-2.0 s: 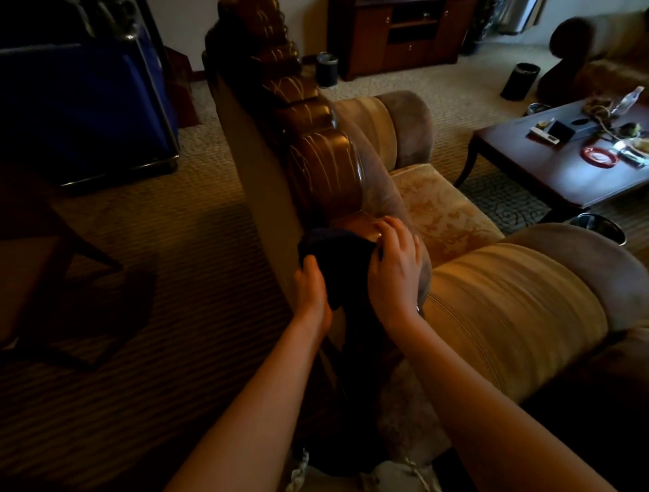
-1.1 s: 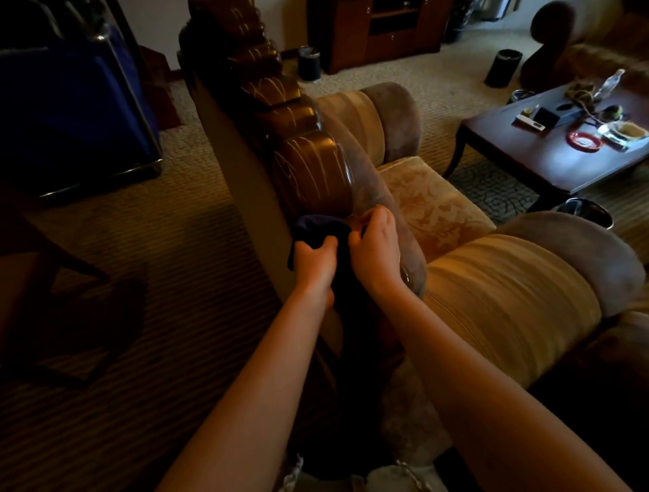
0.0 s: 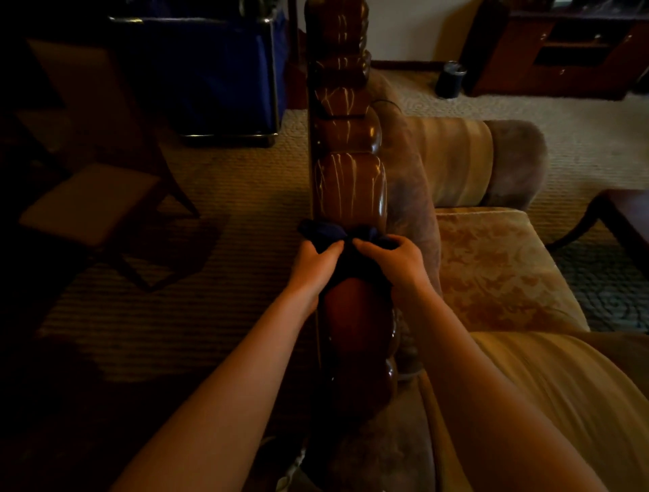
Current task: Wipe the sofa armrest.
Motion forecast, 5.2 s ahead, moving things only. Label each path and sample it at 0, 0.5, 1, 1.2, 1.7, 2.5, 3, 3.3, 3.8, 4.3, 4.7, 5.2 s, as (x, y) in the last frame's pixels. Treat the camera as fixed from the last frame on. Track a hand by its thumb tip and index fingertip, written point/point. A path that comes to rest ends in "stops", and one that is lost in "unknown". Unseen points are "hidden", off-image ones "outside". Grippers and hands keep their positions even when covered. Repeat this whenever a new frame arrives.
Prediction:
dark blue cloth: (347, 249) (350, 301) (359, 407) (364, 395) (373, 325) (351, 266) (369, 230) (357, 211) (359, 212) (364, 211) (352, 201) (362, 210)
left hand: (341, 237)/(326, 232) (345, 320)/(332, 292) (356, 429)/(328, 390) (352, 412)/(326, 373) (383, 347)/(355, 304) (304, 208)/(318, 215) (318, 155)/(321, 165) (328, 153)/(326, 165) (325, 151)/(325, 164) stops
right hand: (353, 241)/(373, 239) (381, 299)/(382, 277) (391, 400)/(389, 367) (401, 390)/(406, 358) (397, 348)/(392, 332) (379, 241)/(381, 251) (393, 186)/(398, 190) (391, 160)/(382, 167) (388, 178)/(379, 179) (403, 185)/(379, 185) (379, 158)/(372, 164) (401, 177)/(388, 184)

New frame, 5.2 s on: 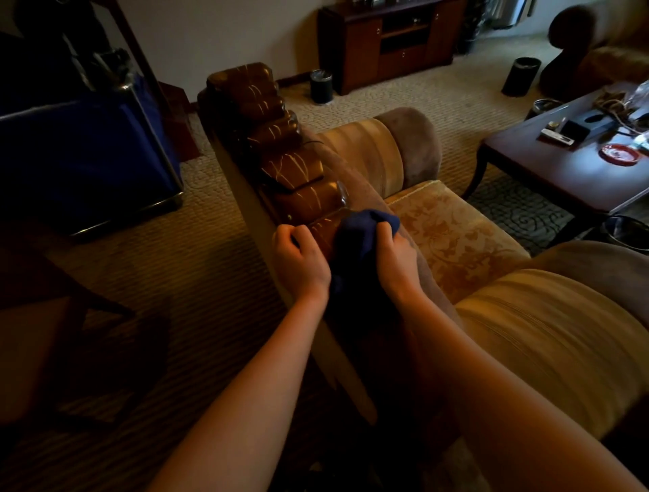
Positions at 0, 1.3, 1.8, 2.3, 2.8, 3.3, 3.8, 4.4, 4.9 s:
dark blue cloth: (357, 264) (322, 244) (353, 271) (305, 250) (340, 274) (323, 259) (287, 241) (309, 274) (285, 235)
left hand: (296, 228)/(304, 240) (346, 177)/(353, 179) (344, 174)/(349, 182) (345, 169)/(356, 175) (353, 182)/(365, 188) (349, 211)/(372, 208) (342, 214)/(352, 219) (350, 222)/(360, 222) (353, 223)/(363, 221)
right hand: (383, 221)/(368, 228) (339, 218)/(359, 215) (389, 250)/(386, 262) (328, 210)/(357, 205) (365, 259)/(375, 257) (344, 265)/(375, 253) (287, 234)/(315, 241) (310, 262)/(331, 272) (278, 218)/(303, 225)

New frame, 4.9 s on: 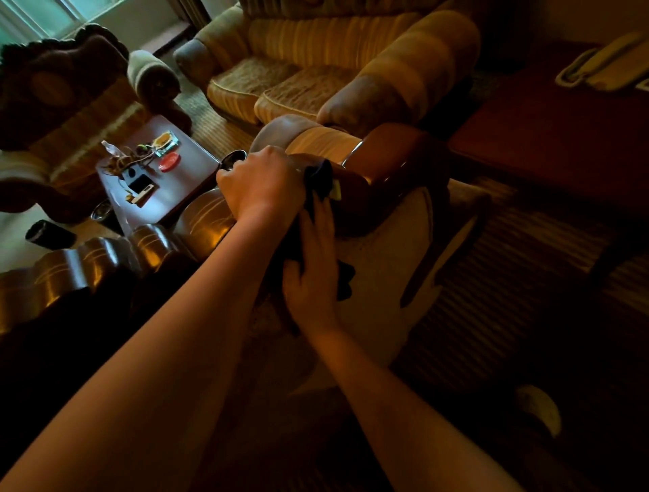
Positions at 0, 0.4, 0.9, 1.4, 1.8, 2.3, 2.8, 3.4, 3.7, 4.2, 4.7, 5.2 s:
dark blue cloth: (309, 223) (351, 214) (351, 223) (362, 220) (370, 236) (328, 225) (311, 182) (235, 221) (257, 199) (272, 192) (252, 208) (254, 216)
left hand: (289, 158)/(281, 166) (287, 162)/(282, 169) (288, 160)/(281, 170) (289, 160)/(280, 166) (286, 158)/(281, 168) (290, 155)/(279, 168) (246, 146)/(241, 126) (155, 201)/(152, 186) (162, 205)/(163, 198) (162, 210)/(168, 193) (161, 213)/(172, 199) (162, 226)/(167, 207)
right hand: (287, 238)/(298, 196) (331, 216)/(342, 182) (355, 215)/(370, 183) (378, 211)/(397, 189) (397, 197)/(414, 184) (331, 211)/(332, 176) (260, 151)/(272, 170) (201, 223)/(200, 245) (184, 208)/(198, 231) (212, 202)/(218, 226) (196, 223)/(201, 244) (159, 215)/(171, 239)

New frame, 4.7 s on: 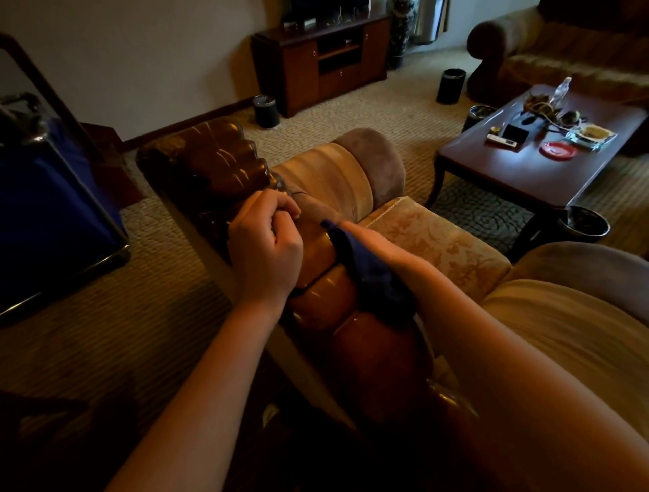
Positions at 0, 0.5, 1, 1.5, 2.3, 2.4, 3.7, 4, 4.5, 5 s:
dark blue cloth: (373, 276) (338, 284) (338, 325) (317, 298) (322, 280) (325, 280) (346, 286) (293, 298) (319, 331) (302, 307)
left hand: (276, 210)/(299, 213) (259, 216)/(281, 213) (253, 218)/(273, 216) (249, 145)/(275, 140) (272, 150)/(292, 122) (276, 156)/(294, 125) (314, 172)/(311, 189) (306, 231)/(326, 238) (280, 263)/(295, 242) (288, 266)/(311, 244)
right hand: (331, 229)/(329, 234) (306, 201)/(299, 215) (310, 231)/(318, 220) (297, 226)/(322, 215) (332, 205)/(347, 223) (333, 203)/(345, 225) (347, 211)/(364, 231) (326, 239)/(351, 256) (339, 357)/(385, 381) (317, 318)/(356, 346)

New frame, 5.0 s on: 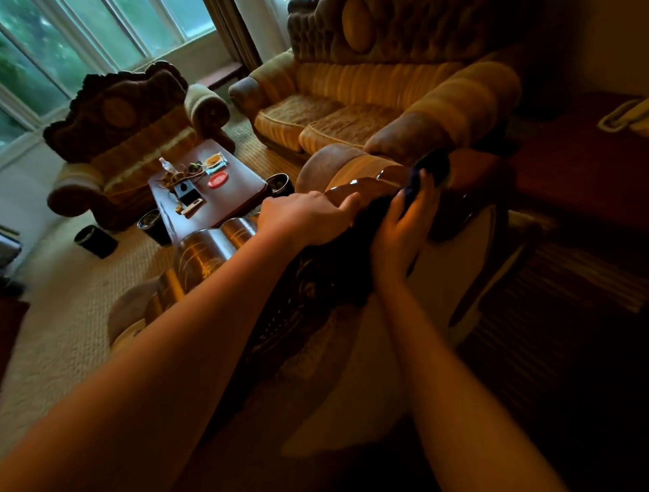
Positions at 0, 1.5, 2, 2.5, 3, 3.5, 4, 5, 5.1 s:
dark blue cloth: (380, 228) (371, 259) (369, 268) (318, 312) (290, 313) (293, 269) (303, 245) (301, 251) (302, 242)
left hand: (364, 192)/(327, 219) (343, 192)/(317, 203) (331, 193)/(325, 202) (237, 178)/(238, 183) (198, 216)/(220, 228) (200, 213)/(219, 218) (192, 221)/(209, 236) (186, 221)/(208, 234) (186, 217)/(207, 234)
right hand: (400, 190)/(416, 173) (355, 259)/(385, 241) (330, 266)/(354, 237) (248, 280)/(281, 230) (246, 306)/(262, 260) (261, 230)/(258, 220) (248, 196)/(254, 210) (267, 201)/(272, 218) (260, 193)/(273, 210)

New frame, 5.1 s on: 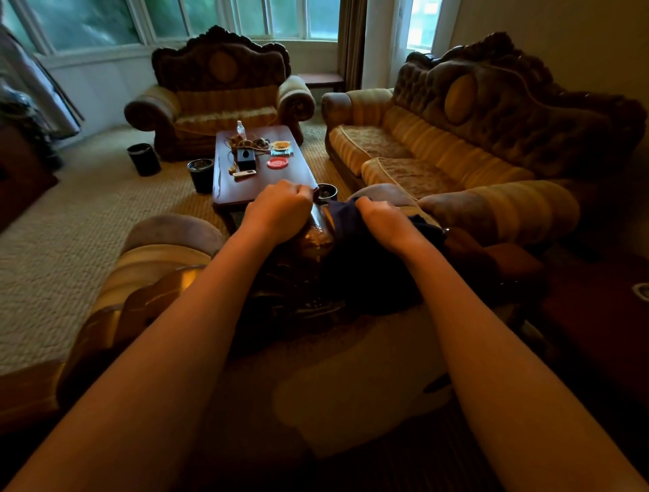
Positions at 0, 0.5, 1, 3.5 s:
dark blue cloth: (367, 252) (365, 245) (361, 251) (322, 252)
left hand: (300, 188)/(305, 208) (306, 188)/(305, 213) (303, 177)/(309, 161) (269, 206)/(290, 219)
right hand: (359, 199)/(356, 215) (327, 195)/(326, 212) (340, 195)/(338, 209) (313, 201)/(301, 225)

